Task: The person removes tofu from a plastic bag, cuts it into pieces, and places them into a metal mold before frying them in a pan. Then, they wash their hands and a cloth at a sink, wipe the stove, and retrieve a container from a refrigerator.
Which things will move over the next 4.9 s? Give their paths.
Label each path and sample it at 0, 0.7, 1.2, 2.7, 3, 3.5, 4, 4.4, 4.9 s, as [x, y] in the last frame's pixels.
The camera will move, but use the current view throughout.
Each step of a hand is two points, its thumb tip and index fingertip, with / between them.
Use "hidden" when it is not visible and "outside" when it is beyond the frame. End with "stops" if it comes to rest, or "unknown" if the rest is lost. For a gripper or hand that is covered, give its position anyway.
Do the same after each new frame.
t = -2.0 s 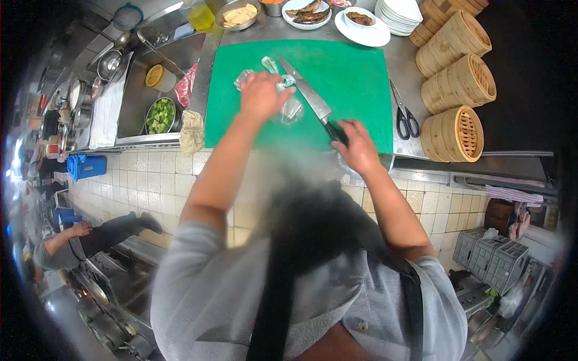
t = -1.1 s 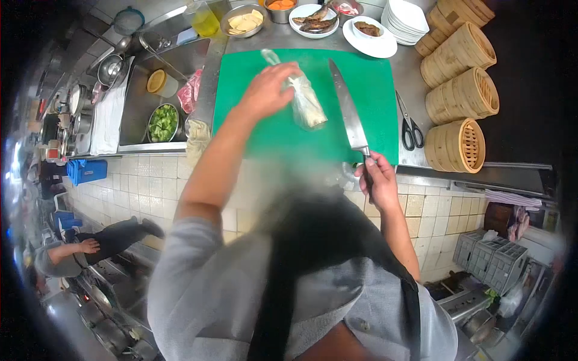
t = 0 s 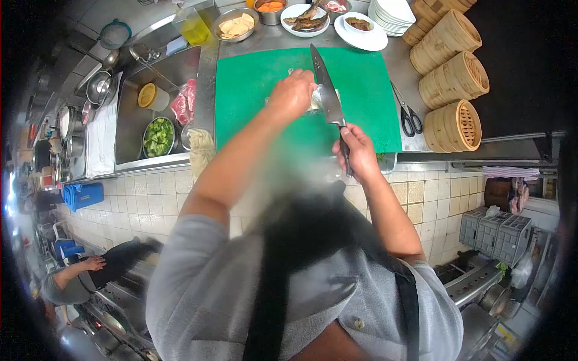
chef's knife with black handle: [332, 106] [318, 136] [352, 99] stops
clear plastic bag: [316, 97] [303, 93] [290, 97] [260, 125] [263, 113] [304, 114] [303, 154] hidden hidden
rectangular metal mold: [319, 100] [313, 98] [302, 97] [283, 110] [282, 103] [349, 103] [370, 127] [431, 143] [444, 162]
white tofu block: [319, 100] [315, 98] [301, 96] [273, 110] hidden hidden hidden hidden hidden
left hand: [315, 85]/[307, 82] [288, 70]/[283, 70] [262, 78]/[264, 79] [258, 124]/[251, 114] [262, 102]/[264, 100] [280, 102]/[272, 92] [289, 161]/[287, 151] [329, 190]/[327, 178] [369, 161]/[359, 156]
right hand: [345, 125]/[338, 124] [336, 155]/[327, 155] [361, 127]/[365, 113] [280, 123]/[277, 98] [279, 116]/[277, 85] [339, 112]/[357, 91] [394, 117]/[399, 101] [462, 144]/[464, 125] [472, 168]/[474, 147]

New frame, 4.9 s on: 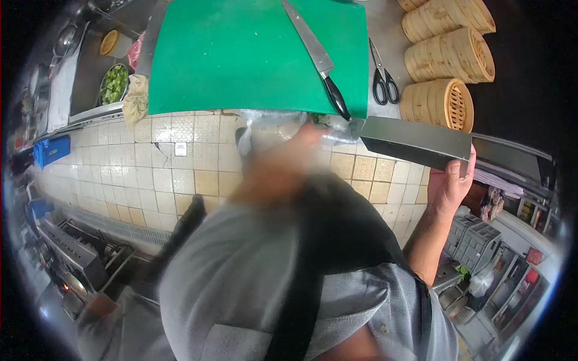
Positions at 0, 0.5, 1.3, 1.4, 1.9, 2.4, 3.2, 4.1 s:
chef's knife with black handle: [320, 58] [320, 58] [314, 45] [312, 45] [315, 34] [310, 27] [316, 34] [338, 51]
rectangular metal mold: [417, 143] [328, 61] [205, 17] [208, 16] [221, 16] [224, 13] [237, 16] outside
white tofu block: hidden hidden [210, 26] [213, 25] [222, 22] [225, 21] [241, 26] [238, 8]
left hand: [329, 125]/[319, 117] [277, 105]/[261, 55] outside outside outside outside [238, 36]/[236, 6] [214, 16]/outside
right hand: [456, 161]/[463, 136] [308, 68]/[341, 38] [325, 82]/[336, 68] [327, 80]/[334, 66] [357, 84]/[355, 63] [347, 71]/[346, 50] [353, 75]/[351, 51] [375, 100]/[373, 78]

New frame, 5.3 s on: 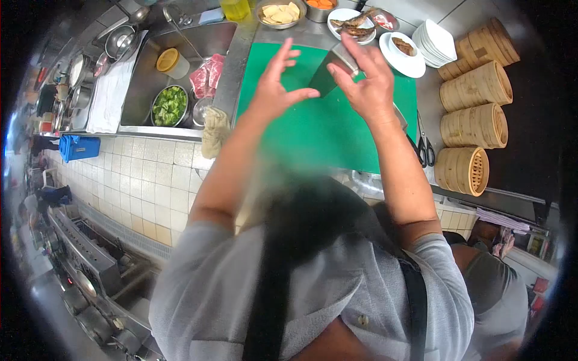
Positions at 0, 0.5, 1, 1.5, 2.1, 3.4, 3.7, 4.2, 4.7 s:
rectangular metal mold: [334, 69] [319, 72] [326, 72] [317, 81] [301, 66] [313, 74] [314, 89] [310, 86] [306, 87]
left hand: [317, 94]/[288, 39] [267, 106]/[250, 77] [277, 66]/[298, 68] [277, 48]/[279, 51] [257, 61]/[264, 61] [276, 44]/[282, 54] [290, 53]/[292, 63] [283, 49]/[287, 56] [278, 63]/[281, 68]
right hand: [335, 65]/[346, 35] [320, 69]/[330, 42] [343, 58]/[365, 34] [332, 96]/[346, 72] [301, 58]/[307, 38] [329, 91]/[345, 64] [328, 105]/[340, 85] [326, 101]/[340, 78] [320, 110]/[332, 88]

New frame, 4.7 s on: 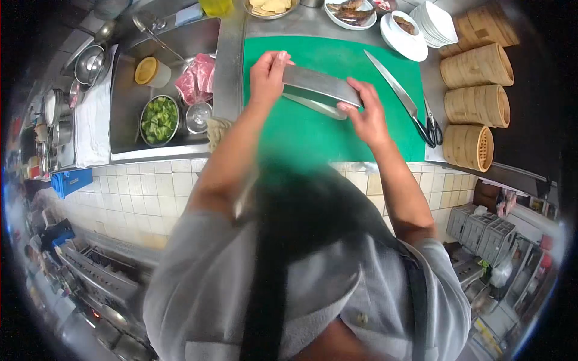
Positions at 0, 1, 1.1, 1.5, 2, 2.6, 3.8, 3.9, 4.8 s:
chef's knife with black handle: [404, 98] [404, 98] [403, 98] [401, 97] [414, 123] [339, 135] [334, 137] [333, 139] [322, 141]
rectangular metal mold: [321, 87] [356, 65] [359, 62] [355, 69] stops
left hand: [286, 62]/[288, 66] [302, 109]/[313, 69] [304, 108]/[316, 77] [310, 113]/[308, 93] [303, 116]/[297, 93] [288, 92]/[307, 71] [307, 92]/[307, 79] [308, 93]/[306, 81] [291, 95]/[295, 80]
right hand: [341, 112]/[351, 87] [392, 71]/[383, 80] [394, 77]/[392, 84] [411, 122]/[416, 112] [414, 152]/[416, 144] [353, 170]/[354, 143] [346, 166]/[344, 138] [345, 165]/[343, 138] [337, 180]/[335, 147]

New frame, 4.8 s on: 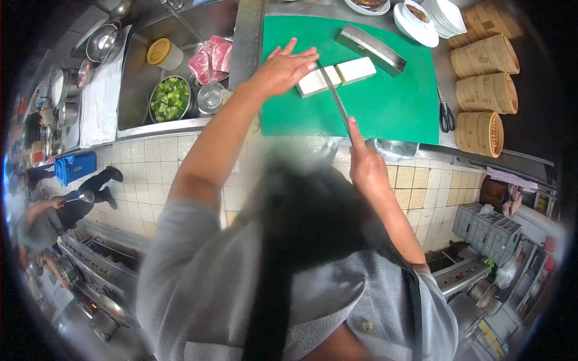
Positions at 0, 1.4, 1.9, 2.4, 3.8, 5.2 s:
chef's knife with black handle: [342, 112] [331, 116] [323, 121] [339, 118] [353, 122] [385, 117]
white tofu block: [336, 77] [333, 76] [335, 76] [336, 76] [341, 74] [355, 82]
left hand: [312, 65]/[315, 54] [302, 71]/[308, 56] [302, 78]/[302, 66] [310, 74]/[313, 58] [328, 75]/[325, 61] [350, 72]/[361, 63]
right hand: [357, 153]/[356, 117] [344, 156]/[346, 122] [336, 155]/[334, 123] [350, 156]/[349, 123] [358, 145]/[361, 114] [390, 152]/[395, 122]

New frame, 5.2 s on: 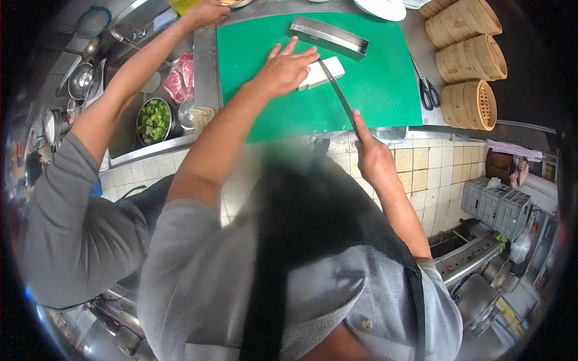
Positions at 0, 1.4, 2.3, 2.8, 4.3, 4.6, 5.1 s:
chef's knife with black handle: [346, 106] [338, 109] [337, 115] [359, 101] [398, 68] stops
white tofu block: [312, 75] [307, 76] [309, 77] [321, 75] [298, 78] stops
small cut piece of tofu: hidden hidden hidden hidden [341, 64] [336, 64] [363, 73]
left hand: [306, 66]/[316, 54] [299, 67]/[309, 52] [309, 71]/[309, 58] [325, 62]/[331, 47] [267, 110]/[241, 82] [257, 109]/[231, 85] [219, 110]/[205, 88]
right hand: [360, 143]/[359, 110] [351, 148]/[350, 114] [349, 145]/[347, 111] [374, 138]/[372, 105] [400, 93]/[399, 74] [343, 65]/[335, 49] [363, 69]/[367, 57]

